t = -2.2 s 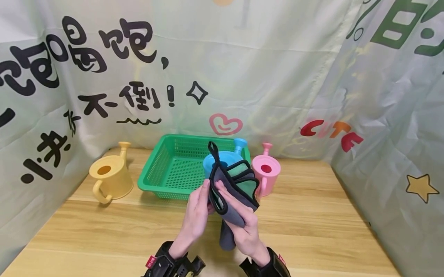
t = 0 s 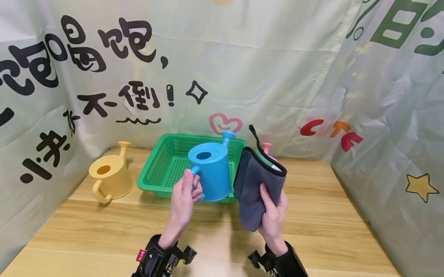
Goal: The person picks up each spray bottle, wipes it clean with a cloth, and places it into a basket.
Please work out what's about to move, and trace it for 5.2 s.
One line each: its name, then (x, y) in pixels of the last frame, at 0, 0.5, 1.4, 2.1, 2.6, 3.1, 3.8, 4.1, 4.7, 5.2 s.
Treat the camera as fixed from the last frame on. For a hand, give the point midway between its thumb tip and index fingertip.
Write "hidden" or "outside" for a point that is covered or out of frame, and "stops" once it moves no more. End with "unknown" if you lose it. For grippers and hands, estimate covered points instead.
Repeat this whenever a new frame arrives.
blue watering can: (211, 170) (186, 156) (175, 162) (180, 166) (176, 168) stops
dark gray cloth: (257, 185) (264, 182) stops
left hand: (195, 181) (175, 169) (170, 168) (169, 173) (167, 181) (141, 170) (95, 180) (104, 187) (106, 185) (102, 184)
right hand: (266, 179) (274, 176) stops

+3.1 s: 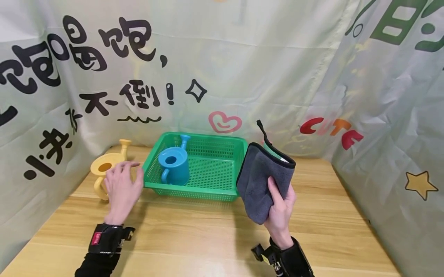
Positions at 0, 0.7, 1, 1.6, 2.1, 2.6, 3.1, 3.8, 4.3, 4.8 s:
yellow watering can: (109, 167) (109, 167) (112, 174) (113, 174) (110, 169) (112, 159) (123, 155) (193, 168) (219, 175) (228, 176)
left hand: (141, 168) (97, 178) (105, 184) (107, 182) (103, 181) (113, 177) (123, 178) (179, 188) (204, 195) (216, 199)
right hand: (274, 172) (274, 172) (274, 172) (273, 173) (273, 173) (275, 171) (276, 172) (277, 172) (276, 173) (258, 176)

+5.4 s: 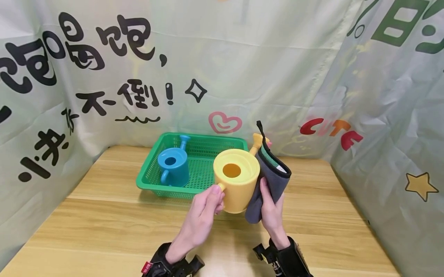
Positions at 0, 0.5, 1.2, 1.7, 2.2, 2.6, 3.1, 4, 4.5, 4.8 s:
yellow watering can: (236, 179) (237, 180) (233, 178) (228, 177) (225, 172) (223, 169) (221, 169) (226, 174) stops
dark gray cloth: (271, 178) (269, 178) (263, 181) (254, 183) (248, 183) stops
left hand: (223, 199) (224, 199) (221, 197) (219, 196) (222, 196) (226, 193) (227, 190) (224, 198) stops
right hand: (266, 175) (260, 179) (252, 185) (247, 184) (244, 191) (237, 194) (238, 198) (247, 184) stops

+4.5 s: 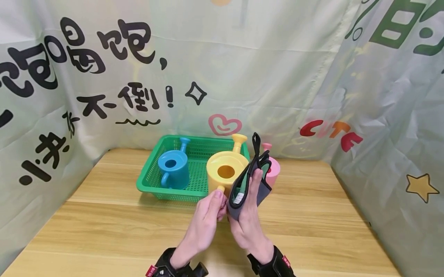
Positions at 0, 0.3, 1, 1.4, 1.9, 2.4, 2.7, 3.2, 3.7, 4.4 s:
dark gray cloth: (248, 185) (248, 185) (250, 187) (253, 189) (256, 190) (251, 187) (251, 188) (255, 186) (259, 183) (252, 185)
left hand: (225, 202) (226, 203) (227, 204) (230, 207) (234, 210) (232, 206) (231, 205) (229, 207) stops
right hand: (247, 189) (247, 189) (249, 189) (253, 187) (257, 185) (244, 191) (243, 192) (255, 184) stops

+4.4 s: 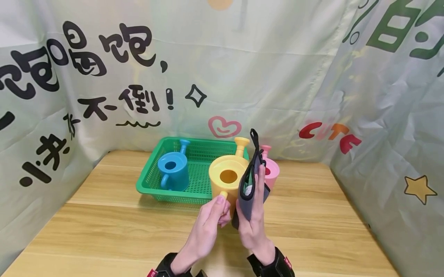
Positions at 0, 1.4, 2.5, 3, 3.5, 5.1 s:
dark gray cloth: (251, 186) (255, 186) (266, 184) (268, 185) (263, 185) hidden
right hand: (252, 186) (252, 188) (260, 183) (261, 183) (255, 186) unknown

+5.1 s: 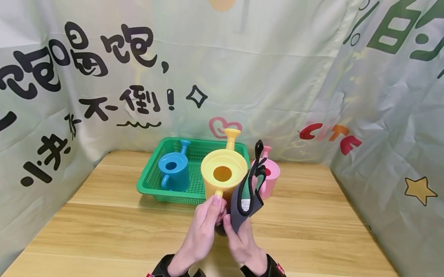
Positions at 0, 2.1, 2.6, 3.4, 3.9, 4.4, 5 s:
yellow watering can: (223, 177) (221, 177) (225, 178) (235, 182) (235, 182) (228, 181) (223, 182)
dark gray cloth: hidden (249, 192) (255, 189) (262, 188) (264, 189) (263, 190) (261, 192)
left hand: (224, 208) (221, 209) (224, 212) (231, 217) (226, 219) (206, 206) (196, 192)

